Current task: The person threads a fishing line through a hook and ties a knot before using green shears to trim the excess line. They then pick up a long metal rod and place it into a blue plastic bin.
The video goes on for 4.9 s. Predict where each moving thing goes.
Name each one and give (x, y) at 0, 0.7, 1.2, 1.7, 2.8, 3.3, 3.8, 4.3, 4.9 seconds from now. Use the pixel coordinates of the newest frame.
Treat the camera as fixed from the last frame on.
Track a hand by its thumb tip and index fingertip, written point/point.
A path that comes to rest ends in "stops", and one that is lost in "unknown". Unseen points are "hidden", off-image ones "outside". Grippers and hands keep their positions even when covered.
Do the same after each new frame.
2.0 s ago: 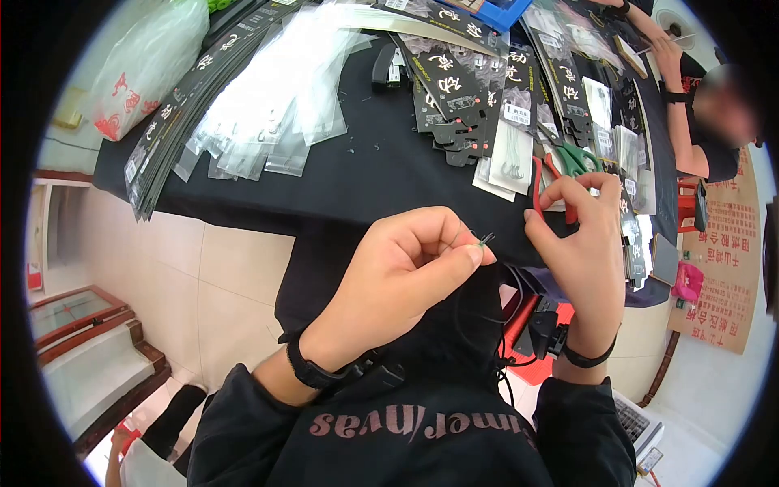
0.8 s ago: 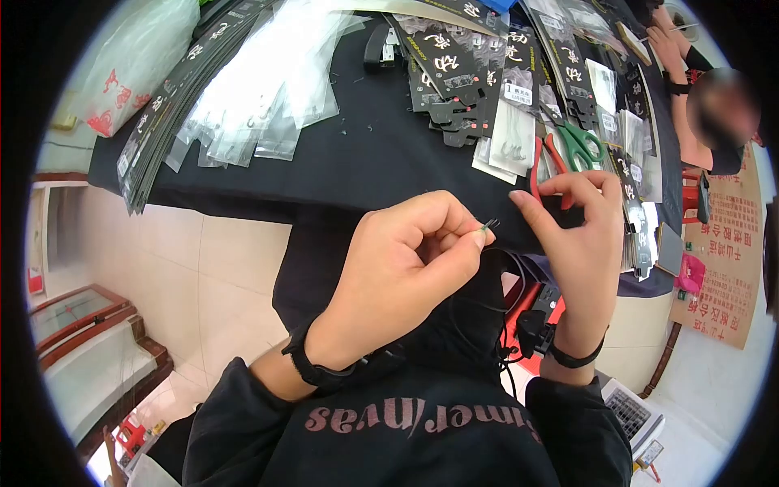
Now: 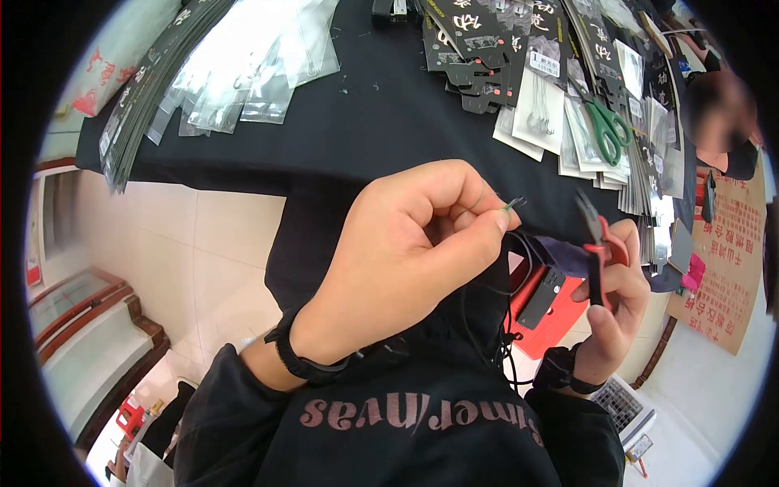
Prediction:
fishing hooks tied with green line: (512, 205) (515, 213) (516, 218) (518, 218) (543, 253) (543, 254) (544, 257) (529, 256) (529, 260)
red-handled pliers: (601, 243) (563, 255) (560, 253) (560, 250) (580, 287) (579, 294) (581, 294) (579, 290) (565, 290)
left hand: (496, 221)/(486, 232) (499, 230)/(494, 241) (501, 234)/(496, 244) (496, 233)/(494, 241) (513, 269)/(509, 270) (511, 270)/(504, 273) (514, 274)/(501, 274) (515, 266)/(508, 269) (515, 272)/(505, 282)
right hand: (591, 324)/(583, 291) (560, 325)/(576, 292) (560, 324)/(577, 291) (562, 323)/(575, 289) (628, 328)/(601, 324) (644, 316)/(603, 328) (644, 300)/(607, 331) (639, 293)/(606, 320) (625, 287)/(602, 322)

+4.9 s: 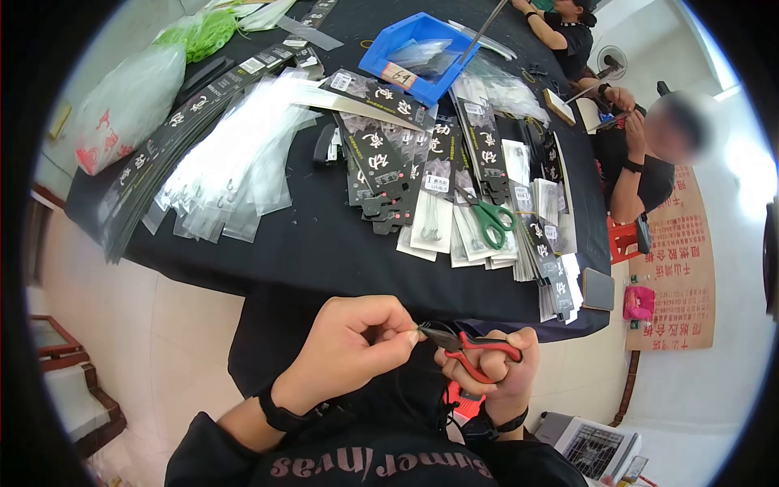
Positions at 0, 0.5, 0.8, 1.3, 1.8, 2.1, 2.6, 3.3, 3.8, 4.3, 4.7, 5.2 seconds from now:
fishing hooks tied with green line: (421, 328) (421, 322) (422, 322) (423, 323) (419, 317) (421, 316) (419, 317) (411, 309) (409, 310) (417, 329) (423, 334) (427, 334)
red-handled pliers: (460, 346) (463, 341) (466, 340) (466, 341) (462, 342) (454, 350) (446, 360) (486, 295) (452, 254) stops
left hand: (412, 337)/(407, 344) (410, 331)/(403, 338) (410, 331)/(405, 337) (410, 333)/(404, 340) (409, 328)/(403, 334) (410, 326)/(404, 333) (410, 328)/(403, 333) (404, 319)/(396, 327) (402, 320)/(394, 329) (407, 334)/(398, 340) (416, 337)/(406, 344) (417, 338)/(411, 344)
right hand: (515, 334)/(508, 366) (515, 332)/(508, 362) (516, 332)/(505, 359) (512, 332)/(508, 362) (521, 336)/(511, 367) (512, 370)/(479, 398) (483, 411)/(441, 418) (485, 359)/(493, 355) (448, 306)/(467, 297) (422, 335)/(431, 306) (424, 336)/(431, 318) (428, 329)/(435, 321)

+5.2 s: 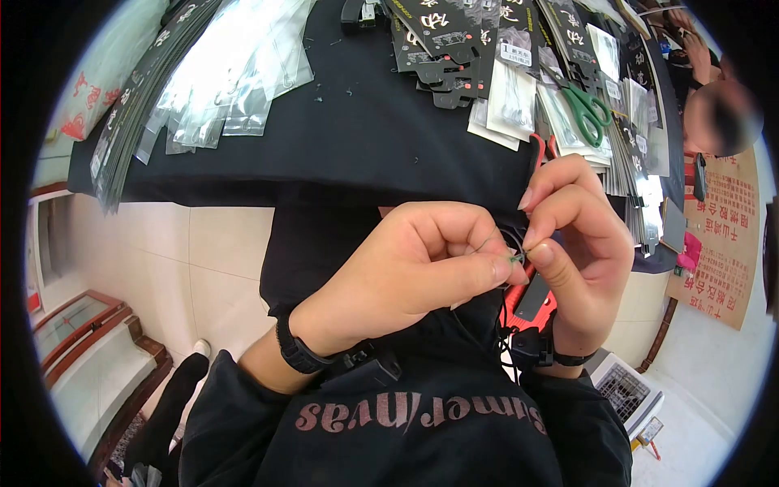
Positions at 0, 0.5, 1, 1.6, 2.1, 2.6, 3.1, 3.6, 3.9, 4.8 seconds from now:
fishing hooks tied with green line: (517, 257) (520, 260) (525, 263) (524, 262) (524, 255) (500, 220) (488, 204) (504, 212) (510, 216) (510, 219)
green-handled scissors: (583, 103) (583, 103) (583, 103) (583, 103) (583, 103) (582, 103) (642, 126) (601, 280) (539, 276) (537, 267)
left hand: (503, 263)/(492, 271) (505, 262)/(494, 273) (516, 266)/(503, 279) (514, 265)/(503, 278) (511, 256)/(498, 272) (490, 230)/(473, 244) (474, 214)/(467, 229) (470, 231)/(462, 239) (473, 234)/(465, 242) (482, 239)/(478, 241)
right hand: (521, 250)/(529, 238) (521, 263)/(531, 244) (525, 267)/(533, 245) (524, 265)/(534, 247) (528, 268)/(537, 238) (607, 130)/(615, 111) (633, 145)/(633, 140) (574, 314)/(597, 270) (534, 318)/(559, 277) (533, 309)/(563, 274)

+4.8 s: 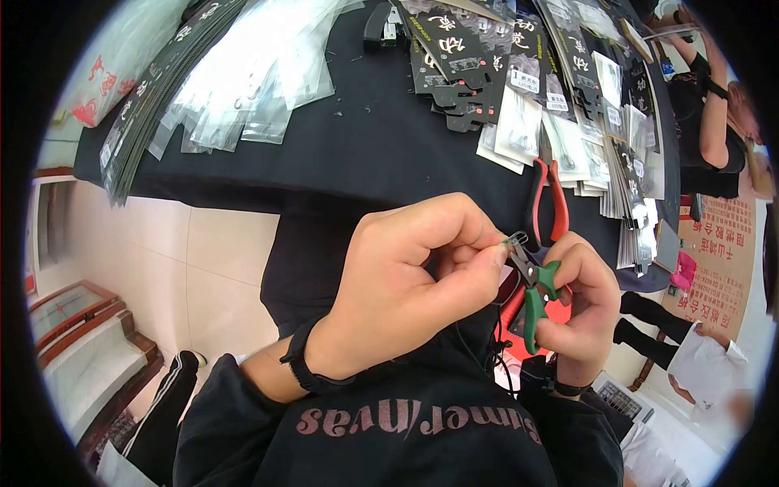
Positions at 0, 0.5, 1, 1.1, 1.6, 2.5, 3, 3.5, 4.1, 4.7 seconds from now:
fishing hooks tied with green line: (514, 239) (511, 238) (512, 237) (513, 238) (515, 238) (515, 243) (516, 243) (506, 233) (477, 206) hidden
green-handled scissors: (536, 284) (537, 283) (537, 287) (536, 286) (537, 284) (538, 282) (539, 281) (544, 294) (604, 190) (594, 180)
left hand: (488, 256)/(484, 257) (484, 255)/(482, 260) (484, 256)/(483, 259) (484, 257)/(482, 260) (487, 260)/(485, 263) (488, 265)/(482, 269) (490, 264)/(484, 268) (485, 253)/(479, 258) (468, 222)/(470, 241) unknown
right hand: (531, 323)/(559, 291) (533, 314)/(566, 290) (536, 316)/(567, 292) (535, 315)/(566, 292) (535, 316)/(569, 292) (538, 318)/(572, 292) (536, 318)/(572, 295) (547, 329)/(571, 308) (593, 223)/(612, 209) (579, 197)/(601, 227)

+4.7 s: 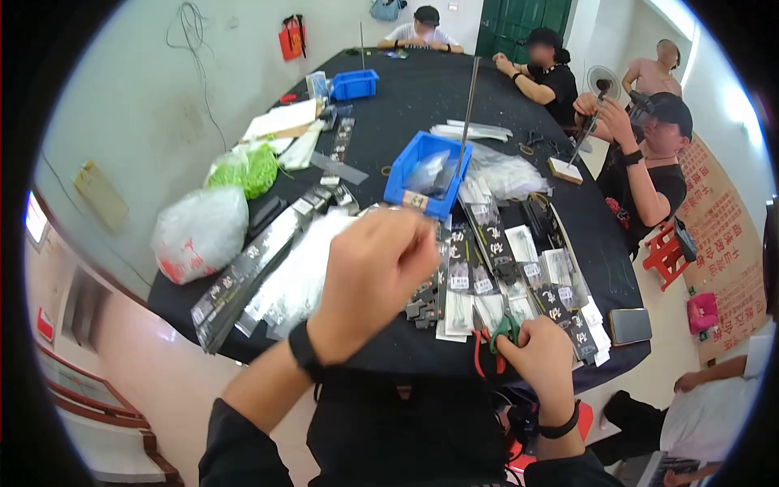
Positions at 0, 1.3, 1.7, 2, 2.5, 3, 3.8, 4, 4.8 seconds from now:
green-handled scissors: (506, 326) (524, 330) (524, 329) (524, 329) (523, 329) (523, 330) (519, 329) (518, 328) (493, 312)
left hand: (428, 235)/(417, 242) (481, 66)/(472, 65) unknown
right hand: (503, 340)/(527, 350) (506, 345)/(527, 352) (506, 345)/(527, 352) (507, 345)/(527, 352) (506, 346)/(526, 353) (506, 346)/(526, 353) (506, 345)/(526, 353) (505, 345)/(525, 352) (503, 323)/(523, 323)

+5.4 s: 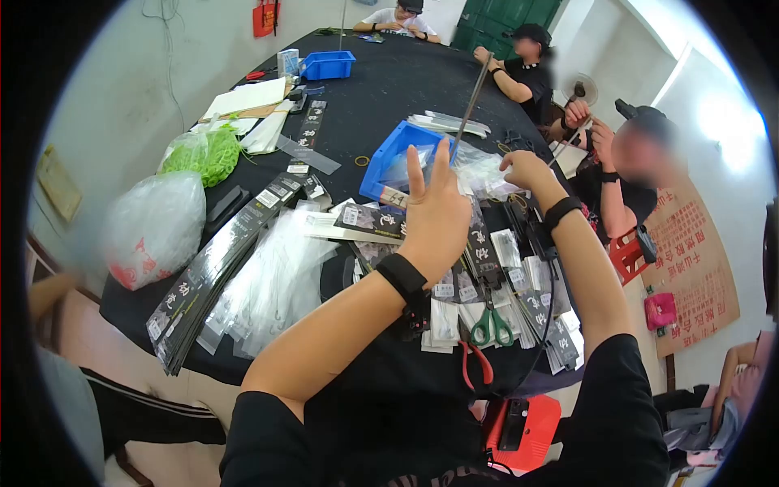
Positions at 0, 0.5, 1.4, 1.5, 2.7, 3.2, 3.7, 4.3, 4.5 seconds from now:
long clear plastic sleeve: hidden hidden (436, 122) (433, 119) (492, 199) (505, 229) (500, 231) (553, 144) (549, 123)
left hand: (455, 212)/(450, 209) (462, 229)/(452, 225) (465, 229)/(453, 219) (465, 229)/(453, 220) (489, 257)/(471, 243) (481, 235)/(470, 231) (471, 230)/(463, 230) (489, 229)/(462, 224) (486, 239)/(460, 226)
right hand: (508, 178)/(503, 170) (470, 140)/(462, 127) (460, 125)/(461, 125) (460, 125)/(461, 124) (492, 216)/(484, 193) (490, 237)/(481, 220) (510, 246)/(502, 236) (552, 183)/(546, 187) (552, 134)/(539, 134)

